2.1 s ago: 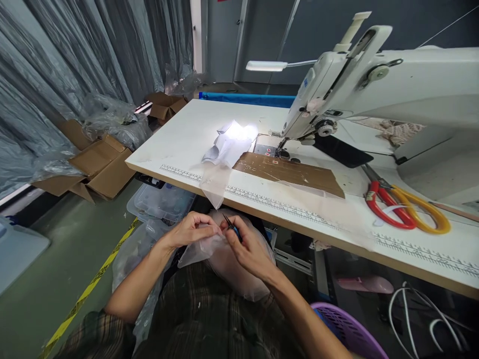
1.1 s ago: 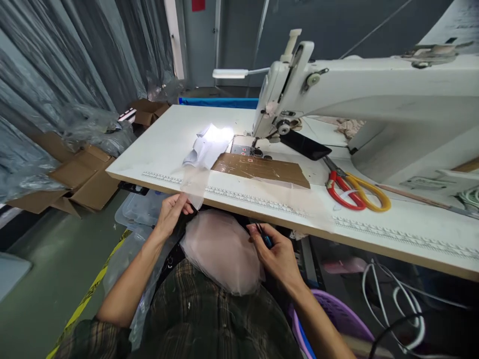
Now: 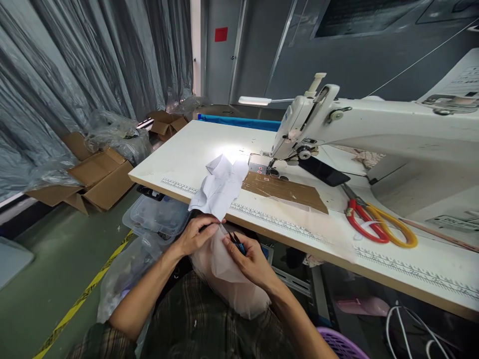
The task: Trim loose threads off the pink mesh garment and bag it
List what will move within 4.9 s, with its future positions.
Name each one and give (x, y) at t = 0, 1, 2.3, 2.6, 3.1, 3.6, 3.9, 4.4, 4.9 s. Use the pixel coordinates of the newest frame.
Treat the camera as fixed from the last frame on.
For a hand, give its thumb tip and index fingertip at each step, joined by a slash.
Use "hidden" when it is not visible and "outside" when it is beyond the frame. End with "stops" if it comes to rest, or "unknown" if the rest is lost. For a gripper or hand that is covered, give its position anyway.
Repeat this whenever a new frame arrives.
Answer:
pink mesh garment: (243, 295) (243, 295) (243, 295) (243, 295) (243, 295) (243, 295) (243, 295) (243, 271) (248, 265)
small pink mesh piece: (227, 257) (204, 254) (207, 270) (206, 270) (204, 273) (216, 314) (214, 293) hidden hidden
blue thread snips: (237, 242) hidden (239, 249) (237, 254) (222, 252) (240, 324) (253, 304) (275, 274) (294, 280)
left hand: (217, 227)/(224, 227) (210, 237)/(213, 239) (218, 258)/(220, 259) (219, 256)/(219, 259) (218, 258)/(218, 262) (208, 297)/(210, 296) (226, 282)/(216, 286) (234, 233)/(230, 228) (256, 292)/(260, 259)
right hand: (223, 239)/(222, 249) (217, 232)/(222, 249) (226, 244)/(220, 246) (240, 246)/(227, 259) (226, 252)/(226, 268) (219, 318)/(213, 320) (233, 296)/(234, 309) (261, 262)/(258, 275) (280, 267)/(274, 264)

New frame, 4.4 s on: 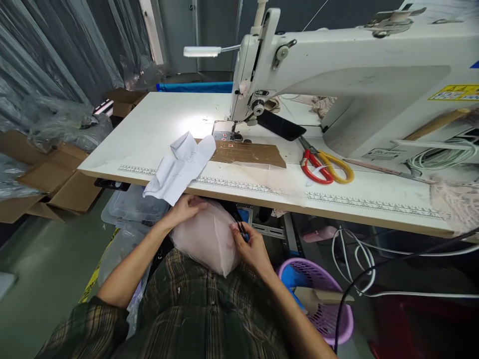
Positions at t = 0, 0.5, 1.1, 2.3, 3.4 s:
pink mesh garment: (208, 237) (209, 232) (203, 229) (205, 232) (205, 249)
blue thread snips: (242, 231) (258, 232) (334, 170) (337, 185) (337, 185)
left hand: (206, 205)/(204, 201) (228, 251)/(230, 221) (231, 263)/(241, 238) (195, 218)/(207, 210) (192, 257)/(198, 238)
right hand: (231, 224)/(232, 236) (248, 224)/(244, 223) (332, 178)/(331, 163) (236, 209)/(241, 212) (236, 258)/(234, 269)

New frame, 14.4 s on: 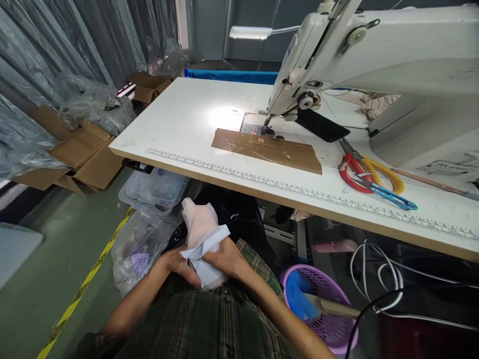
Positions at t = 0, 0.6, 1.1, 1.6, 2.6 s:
pink mesh garment: (202, 227) (202, 232) (193, 217) hidden (205, 244)
folded white paper: (206, 253) (205, 241) (196, 239) hidden (197, 214)
left hand: (201, 271)/(207, 250) (198, 224)/(214, 234) (204, 251)/(212, 235) unknown
right hand: (199, 251)/(204, 246) (196, 255)/(200, 244) (197, 260)/(196, 231) outside (304, 191)/(307, 170)

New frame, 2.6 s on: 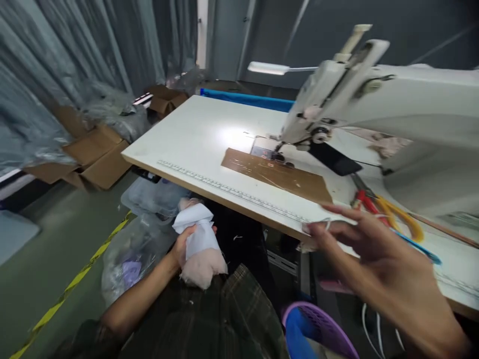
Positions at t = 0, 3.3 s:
pink mesh garment: (202, 264) (183, 216)
folded white paper: (198, 229) (185, 233)
left hand: (195, 225)/(209, 225) (182, 227)/(185, 222)

